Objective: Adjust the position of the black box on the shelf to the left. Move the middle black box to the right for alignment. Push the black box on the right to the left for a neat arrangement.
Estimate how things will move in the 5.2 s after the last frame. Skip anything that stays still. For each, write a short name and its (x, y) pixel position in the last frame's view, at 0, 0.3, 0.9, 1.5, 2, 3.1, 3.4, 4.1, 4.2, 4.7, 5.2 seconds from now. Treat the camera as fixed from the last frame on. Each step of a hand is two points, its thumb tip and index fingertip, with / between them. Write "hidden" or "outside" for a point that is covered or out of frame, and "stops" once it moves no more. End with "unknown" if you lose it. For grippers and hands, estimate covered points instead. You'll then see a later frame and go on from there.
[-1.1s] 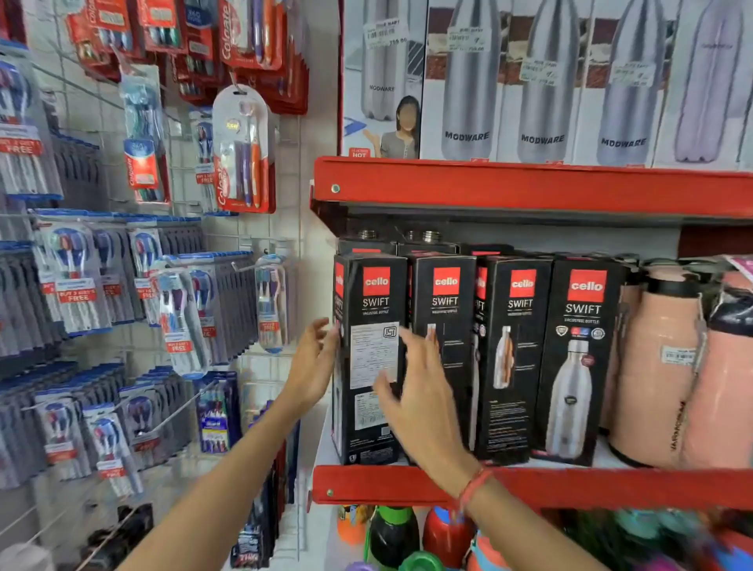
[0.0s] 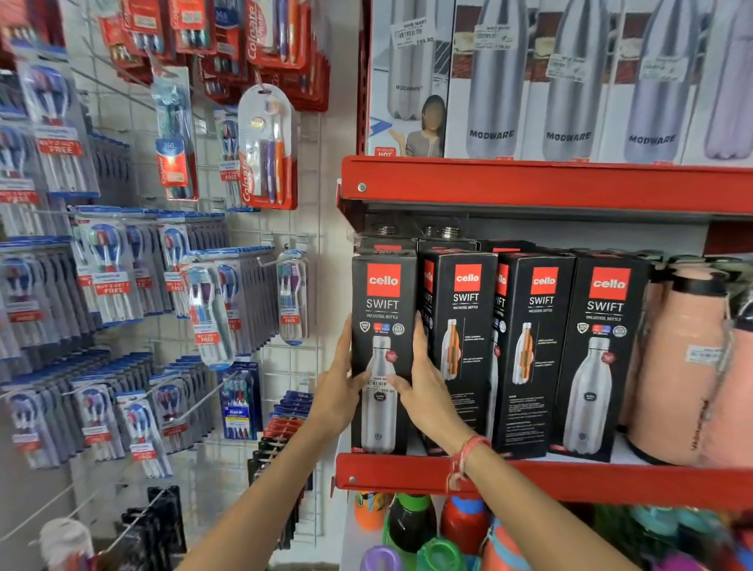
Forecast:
black Cello Swift bottle box: (460, 351) (458, 350) (479, 337) (466, 344) (458, 352) stops
black Cello Swift bottle box: (532, 354) (532, 354) (532, 354) (532, 354) (532, 354) (554, 338) (530, 350) (523, 356) (534, 357) stops
left hand: (367, 373)/(354, 313) (367, 371)/(351, 323) (422, 352)/(399, 306) (451, 375)/(422, 310) (439, 383)/(414, 328) (552, 375)/(501, 328) (528, 384)/(505, 317) (514, 335)/(500, 327) (512, 298)/(501, 303) (370, 363)/(349, 346) (365, 397)/(351, 369)
right hand: (392, 376)/(413, 312) (437, 363)/(475, 331) (451, 359)/(521, 304) (477, 358)/(498, 289) (467, 370)/(490, 307) (567, 358)/(616, 282) (551, 361)/(569, 292) (549, 312)/(565, 284) (552, 295)/(565, 259) (401, 391)/(412, 373) (381, 413)/(418, 374)

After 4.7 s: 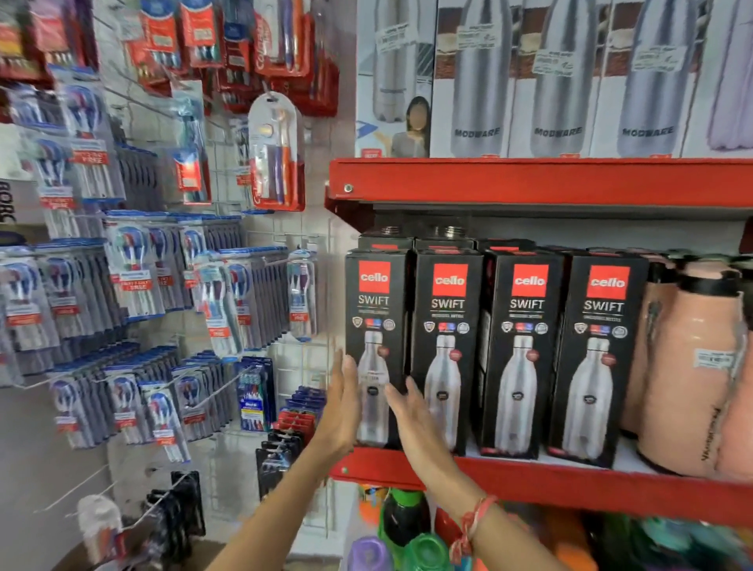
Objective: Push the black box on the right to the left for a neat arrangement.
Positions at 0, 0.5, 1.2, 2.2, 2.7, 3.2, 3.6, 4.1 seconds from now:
left hand: (355, 357)/(341, 341) (346, 389)/(340, 363) (441, 409)/(422, 397) (518, 407)/(528, 415) (503, 404)/(505, 435) (532, 394)/(529, 429) (596, 387)/(569, 407) (596, 412)/(557, 427)
right hand: (385, 385)/(402, 369) (363, 406)/(406, 370) (455, 413)/(470, 399) (545, 429)/(550, 408) (538, 439)/(527, 424) (586, 427)/(573, 403) (615, 423)/(620, 411) (623, 437)/(600, 436)

